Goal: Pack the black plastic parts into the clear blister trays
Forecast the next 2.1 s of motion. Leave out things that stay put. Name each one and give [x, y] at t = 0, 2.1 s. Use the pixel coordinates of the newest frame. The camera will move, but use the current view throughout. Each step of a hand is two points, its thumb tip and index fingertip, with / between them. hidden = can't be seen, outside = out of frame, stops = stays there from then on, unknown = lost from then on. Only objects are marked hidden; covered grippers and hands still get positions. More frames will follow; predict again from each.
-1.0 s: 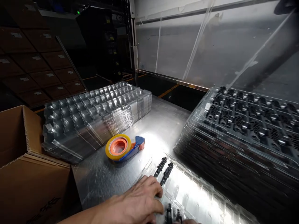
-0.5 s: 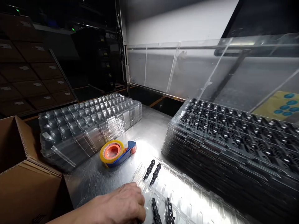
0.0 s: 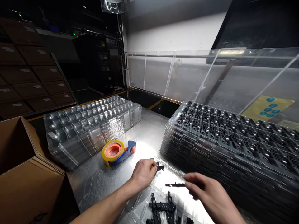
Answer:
black plastic part: [159, 167] [177, 183]
left hand: [154, 167]/[156, 170] [174, 188]/[176, 181]

